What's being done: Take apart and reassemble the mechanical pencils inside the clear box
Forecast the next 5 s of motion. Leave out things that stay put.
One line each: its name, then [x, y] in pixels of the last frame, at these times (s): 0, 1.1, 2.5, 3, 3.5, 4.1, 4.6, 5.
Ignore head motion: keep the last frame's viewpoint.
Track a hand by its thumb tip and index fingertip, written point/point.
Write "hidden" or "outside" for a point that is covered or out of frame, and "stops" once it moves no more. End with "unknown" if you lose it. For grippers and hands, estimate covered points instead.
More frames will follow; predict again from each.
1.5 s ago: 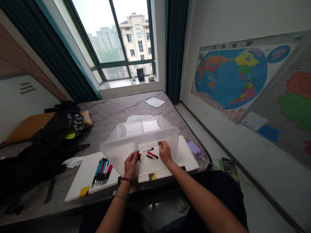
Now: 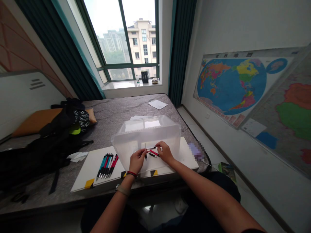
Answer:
thin lead tube with black end: [151, 148] [151, 148] [152, 146] [150, 152] [148, 154] [137, 158] [139, 156] [139, 156]
left hand: [148, 152]/[147, 150] [141, 157]/[144, 157] [149, 148]/[150, 147] [145, 154]/[143, 153] [143, 157]/[142, 155] [149, 162]/[147, 154] [143, 156]/[143, 154] [149, 155]/[149, 153]
right hand: [159, 147]/[156, 147] [164, 156]/[161, 148] [163, 148]/[160, 146] [163, 149]/[161, 148] [163, 148]/[161, 147] [152, 163]/[150, 161] [163, 151]/[160, 148] [165, 150]/[166, 143]

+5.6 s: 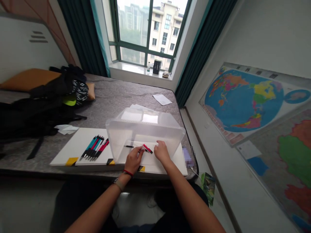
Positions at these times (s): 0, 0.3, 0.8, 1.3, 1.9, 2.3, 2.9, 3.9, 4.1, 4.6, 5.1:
clear pencil mechanism with dark end: [141, 151] [141, 151] [139, 150] [139, 150] [137, 153] [137, 152] [138, 151] [133, 153] [132, 152] [135, 148] [139, 149]
left hand: [143, 151]/[144, 148] [143, 151]/[144, 148] [142, 151]/[143, 148] [142, 151]/[144, 146] [141, 152]/[145, 147] [141, 151]/[143, 145] [142, 152]/[142, 148] [132, 148]/[135, 150] [130, 148]/[134, 149] [132, 149]/[135, 149] [140, 151]/[142, 151]
right hand: [157, 146]/[157, 141] [159, 143]/[157, 142] [157, 145]/[155, 142] [153, 145]/[152, 145] [153, 144]/[153, 144] [153, 144]/[153, 144] [150, 144]/[149, 143] [150, 143]/[149, 139] [146, 141]/[144, 140] [138, 144]/[138, 145] [143, 145]/[141, 142]

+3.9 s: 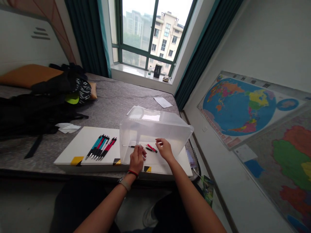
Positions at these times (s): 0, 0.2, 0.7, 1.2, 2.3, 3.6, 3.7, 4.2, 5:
clear pencil mechanism with dark end: [142, 153] [141, 152] [143, 149] [148, 149] [148, 147] [147, 151] [148, 151] [146, 153] [146, 150]
left hand: [142, 148]/[144, 150] [140, 148]/[142, 150] [141, 149]/[144, 150] [149, 151]/[150, 152] [148, 151]/[150, 155] [148, 151]/[150, 154] [149, 152]/[151, 153] [151, 153]/[149, 152] [148, 151]/[150, 151]
right hand: [158, 144]/[156, 140] [153, 142]/[150, 141] [145, 145]/[144, 145] [152, 145]/[150, 142] [152, 144]/[149, 142] [162, 146]/[160, 146] [162, 146]/[161, 146] [156, 147]/[157, 148] [153, 147]/[153, 147]

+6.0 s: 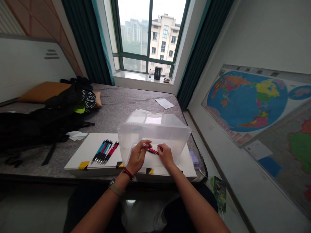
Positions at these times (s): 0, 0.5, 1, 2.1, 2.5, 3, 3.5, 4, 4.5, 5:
clear pencil mechanism with dark end: [144, 145] [137, 155] [131, 156] [142, 151] [146, 151] [147, 153] hidden hidden hidden hidden
left hand: [147, 146]/[151, 142] [135, 146]/[139, 149] [135, 158]/[139, 155] [145, 151]/[145, 150] [147, 152]/[147, 149] [148, 155]/[149, 153] stops
right hand: [159, 148]/[157, 147] [159, 148]/[156, 146] [152, 149]/[150, 149] [154, 147]/[153, 147] [158, 149]/[157, 150] [161, 152]/[159, 154] [153, 155]/[151, 156] [152, 152]/[153, 152] [152, 152]/[155, 152] [152, 148]/[154, 155]

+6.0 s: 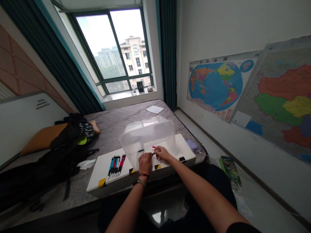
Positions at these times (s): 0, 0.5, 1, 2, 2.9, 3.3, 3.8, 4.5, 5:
clear pencil mechanism with dark end: hidden hidden hidden hidden [144, 150] [148, 149] [152, 150] [152, 150] [154, 151]
right hand: [153, 152]/[155, 152] [155, 151]/[156, 150] [155, 147]/[157, 152] [155, 149]/[157, 152] [153, 154]/[155, 154] [159, 142]/[160, 143] [156, 146]/[155, 146] [158, 146]/[158, 146] [159, 148]/[159, 147]

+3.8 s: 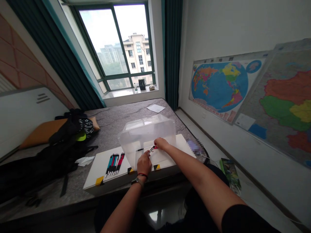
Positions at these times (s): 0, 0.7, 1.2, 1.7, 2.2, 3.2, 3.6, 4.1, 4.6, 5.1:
right hand: [156, 146]/[155, 146] [158, 145]/[158, 146] [159, 147]/[159, 147] [159, 149]/[159, 148] [159, 150]/[159, 149] [158, 148]/[159, 150] [159, 148]/[159, 150] [159, 148]/[160, 154] [158, 149]/[160, 152] [161, 144]/[161, 148]

